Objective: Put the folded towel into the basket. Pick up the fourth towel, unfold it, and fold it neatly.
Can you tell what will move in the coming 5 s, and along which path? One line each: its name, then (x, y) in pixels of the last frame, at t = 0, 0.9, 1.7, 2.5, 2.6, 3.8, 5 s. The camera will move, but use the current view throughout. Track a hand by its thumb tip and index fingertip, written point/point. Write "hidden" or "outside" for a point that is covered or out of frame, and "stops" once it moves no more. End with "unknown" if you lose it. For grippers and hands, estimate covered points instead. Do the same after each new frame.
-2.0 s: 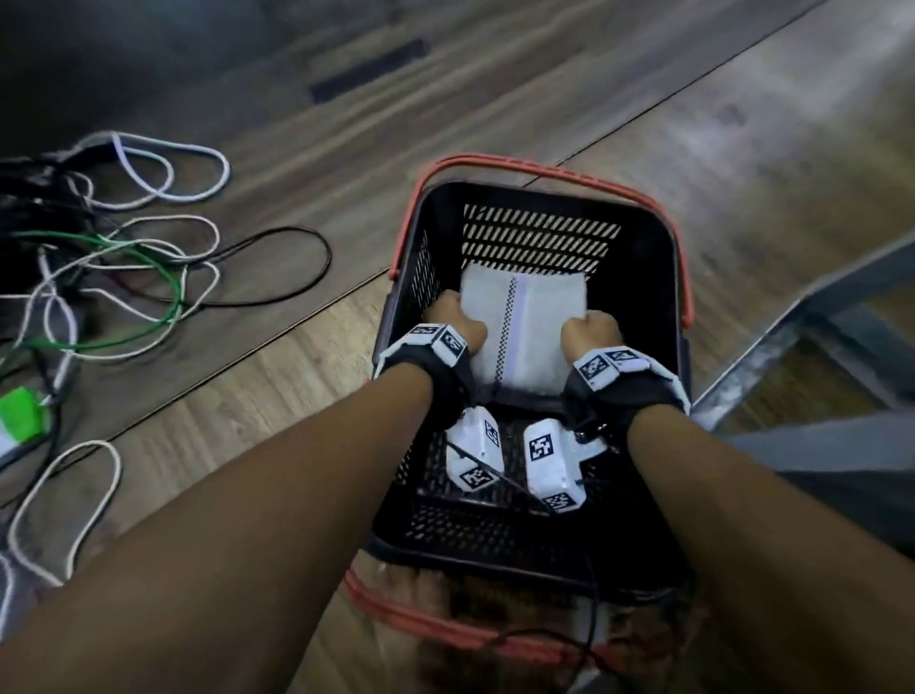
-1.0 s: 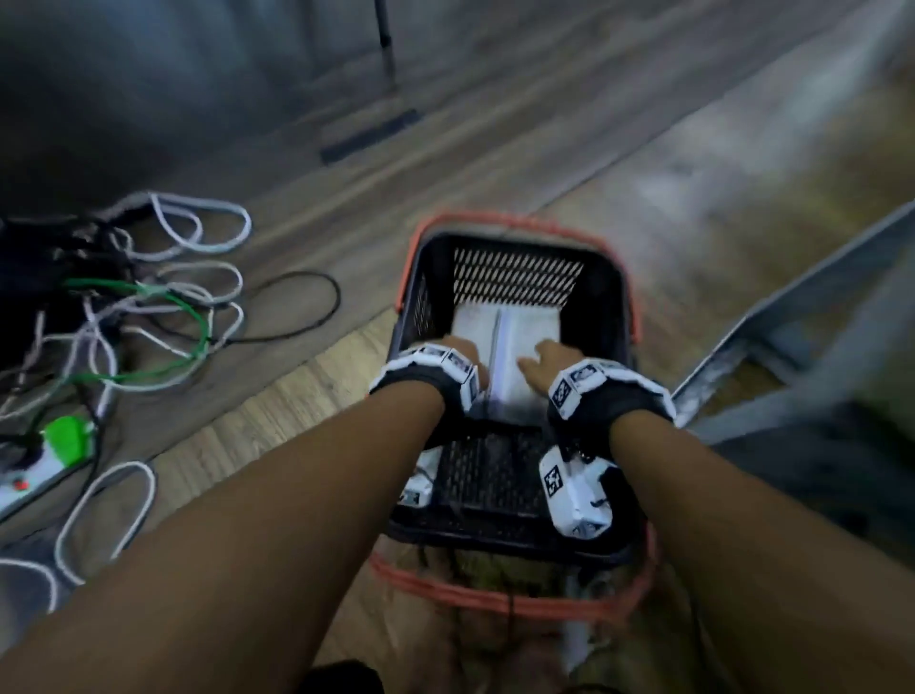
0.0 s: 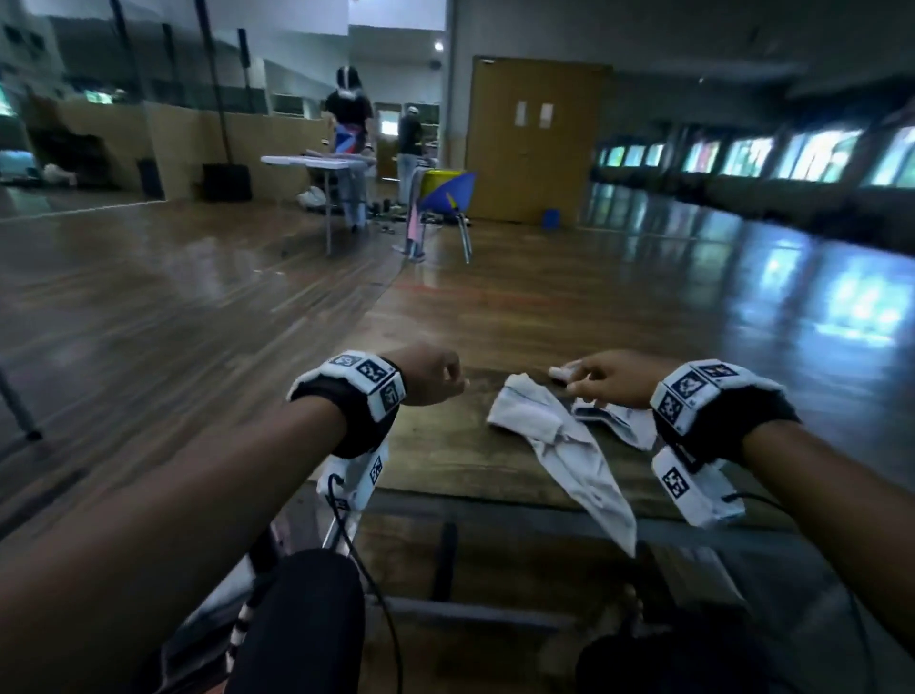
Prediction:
white striped towel: (560, 444) (567, 444) (601, 268) (497, 256) (490, 278) (452, 436) (451, 439)
left hand: (467, 381)/(453, 384) (525, 413)/(523, 412) (425, 123)/(415, 132) (387, 81)/(380, 85) (385, 117)/(379, 124) (379, 432)/(384, 438) (352, 489)/(363, 479)
right hand: (567, 386)/(570, 392) (561, 406)/(561, 417) (802, 36)/(788, 47) (662, 102)/(658, 99) (638, 135)/(634, 132) (532, 451)/(525, 454) (542, 517)/(537, 495)

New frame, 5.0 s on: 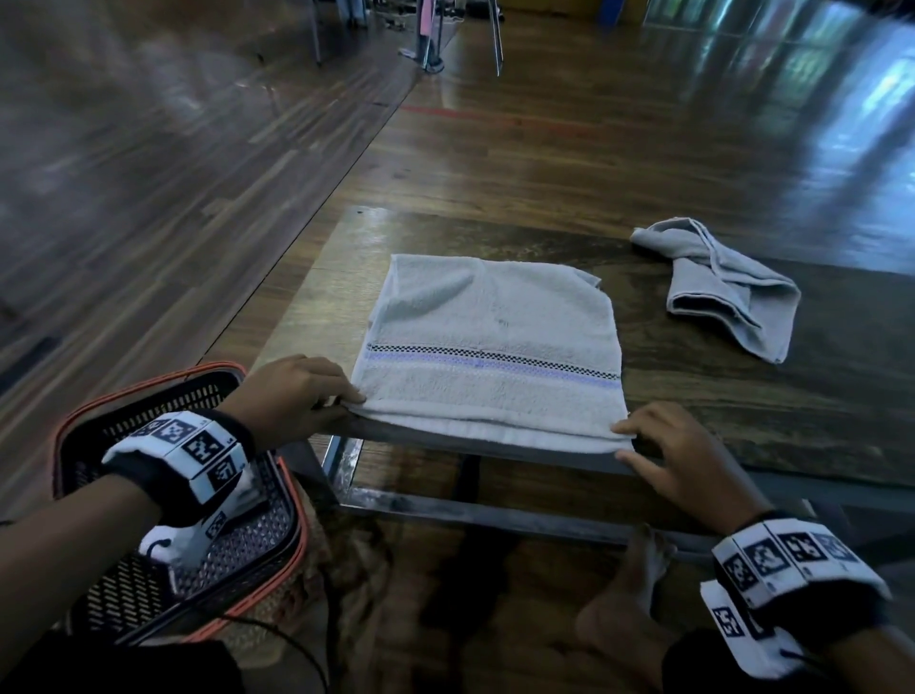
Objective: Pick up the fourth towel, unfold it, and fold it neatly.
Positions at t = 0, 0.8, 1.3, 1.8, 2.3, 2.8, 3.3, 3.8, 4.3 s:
white striped towel: (493, 351) (493, 351) (523, 359) (561, 387) (507, 405) (509, 354) (517, 352) (512, 368) (529, 403)
left hand: (344, 418)/(360, 404) (350, 416)/(359, 401) (337, 317)/(341, 308) (304, 92)/(318, 83) (362, 401)/(361, 386) (385, 356)/(385, 353) (382, 371)/(388, 368) (377, 440)/(387, 400) (352, 368)/(359, 360)
right hand: (623, 464)/(617, 433) (629, 456)/(626, 447) (734, 363)/(726, 338) (889, 162)/(894, 147) (658, 436)/(654, 425) (634, 402)/(634, 396) (664, 414)/(653, 400) (634, 473)/(638, 420) (710, 406)/(696, 390)

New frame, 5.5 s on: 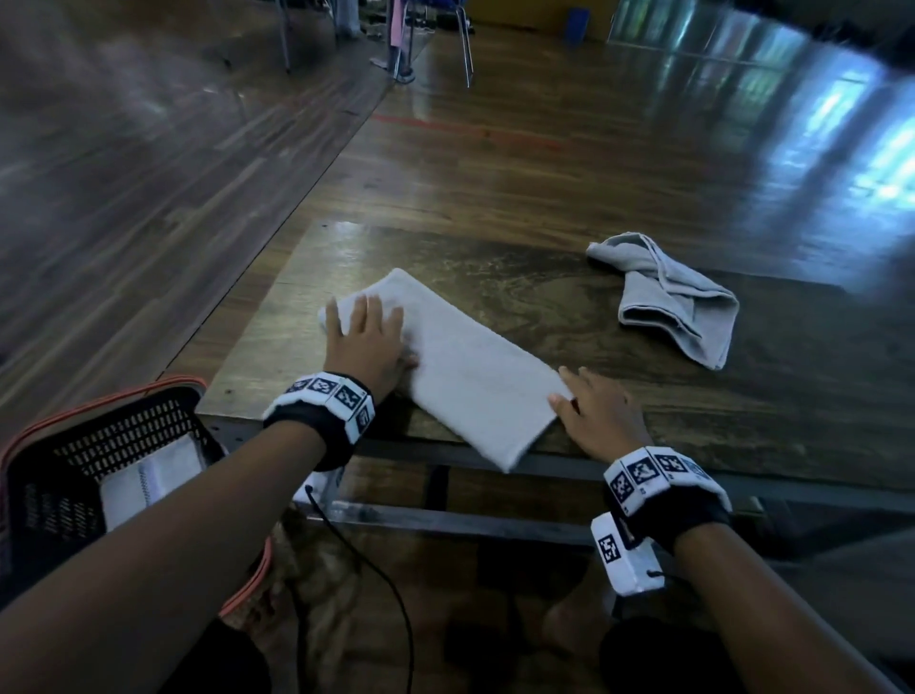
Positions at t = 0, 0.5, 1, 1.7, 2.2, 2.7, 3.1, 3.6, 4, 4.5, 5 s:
white striped towel: (455, 365) (444, 362) (533, 406) (490, 393) (483, 410) (482, 401) (482, 400) (489, 395) (487, 394) (480, 394) (486, 384)
left hand: (408, 355)/(394, 308) (493, 479)/(499, 455) (551, 440)/(549, 426) (431, 352)/(423, 360) (425, 347)/(421, 346) (432, 341)/(439, 335) (432, 341)/(432, 345) (462, 356)/(464, 346) (466, 365)/(449, 327) (434, 361)/(410, 383) (436, 369)/(429, 365)
right hand: (554, 392)/(562, 367) (557, 398)/(565, 392) (665, 408)/(649, 377) (516, 323)/(517, 326) (526, 358)/(535, 358) (518, 353)/(523, 342) (523, 342)/(524, 343) (513, 347)/(517, 344) (498, 361)/(518, 331) (524, 361)/(548, 394) (527, 366)/(531, 372)

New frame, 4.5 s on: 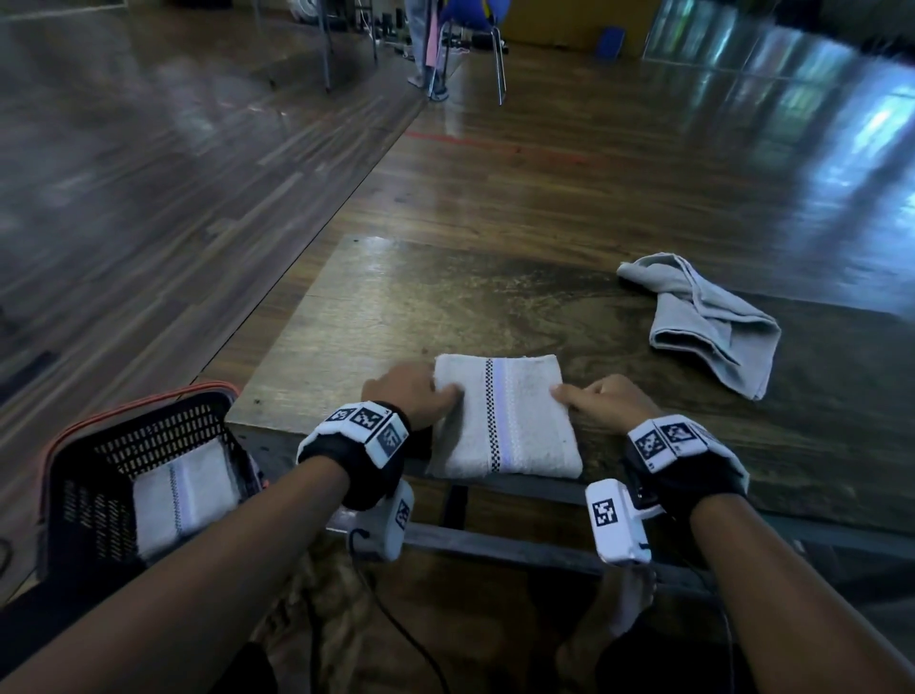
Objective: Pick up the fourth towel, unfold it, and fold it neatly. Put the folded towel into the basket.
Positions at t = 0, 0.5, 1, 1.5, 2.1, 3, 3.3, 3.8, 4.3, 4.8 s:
white striped towel: (503, 415) (510, 405) (506, 583) outside (163, 577) (195, 484) stops
left hand: (458, 380)/(433, 401) (459, 388)/(452, 384) (451, 583)/(452, 567) outside (74, 610)/(86, 601) (136, 500)/(133, 492) (160, 478)/(143, 461) (172, 484)/(150, 465) (86, 510)/(52, 545) (117, 249)/(115, 237)
right hand: (550, 384)/(574, 419) (553, 388)/(557, 395) (558, 609)/(558, 563) outside/(340, 670) (183, 534)/(191, 533) (215, 456)/(222, 449) (189, 470)/(193, 438) (195, 481)/(205, 447) (129, 521)/(163, 517) (397, 284)/(409, 282)

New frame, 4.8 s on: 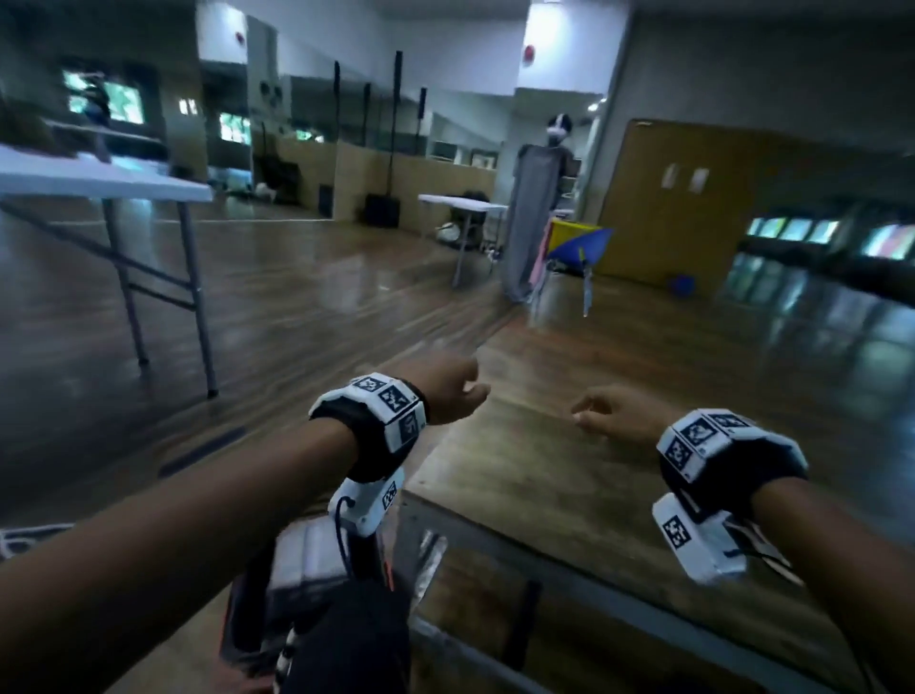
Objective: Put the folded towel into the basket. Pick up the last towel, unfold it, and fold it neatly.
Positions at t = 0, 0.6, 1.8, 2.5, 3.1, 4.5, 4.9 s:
white striped towel: (758, 512) (758, 512) (677, 576) (687, 562) (644, 455) (771, 375) (700, 336)
left hand: (490, 384)/(472, 378) (724, 530)/(692, 521) (667, 551)/(666, 547) (689, 464)/(691, 469) (720, 297)/(725, 306) outside (630, 31)/(613, 40)
right hand: (574, 415)/(572, 417) (810, 622)/(805, 626) (707, 595)/(696, 591) (722, 521)/(724, 518) (709, 390)/(723, 355) outside outside

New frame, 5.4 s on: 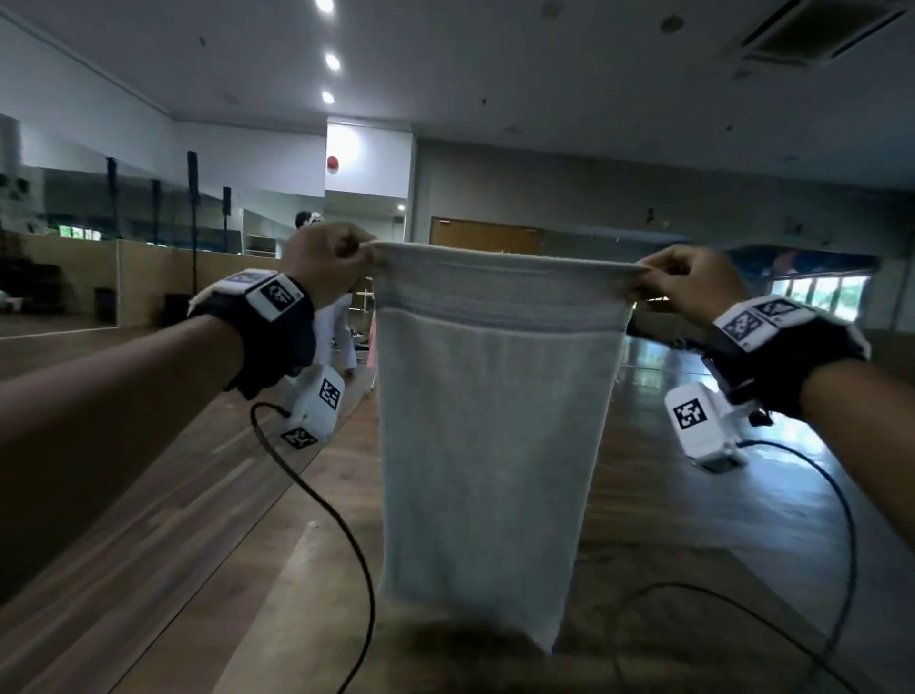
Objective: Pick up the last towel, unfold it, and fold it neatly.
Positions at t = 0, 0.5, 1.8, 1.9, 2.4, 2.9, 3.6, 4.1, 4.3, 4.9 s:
white striped towel: (493, 436) (483, 400) (437, 668) (437, 670) (443, 632) (445, 639) (443, 642) (444, 642) (449, 673) (474, 632)
left hand: (379, 250)/(373, 247) (387, 230)/(381, 228) outside outside (355, 633)/(359, 637) outside outside (341, 682)/(341, 668) (332, 613)/(336, 605) (346, 533)/(341, 545)
right hand: (636, 276)/(636, 273) (638, 262)/(639, 257) outside outside (535, 638)/(527, 636) outside/(557, 682) outside outside/(564, 692) (597, 642)/(579, 621) (613, 554)/(610, 558)

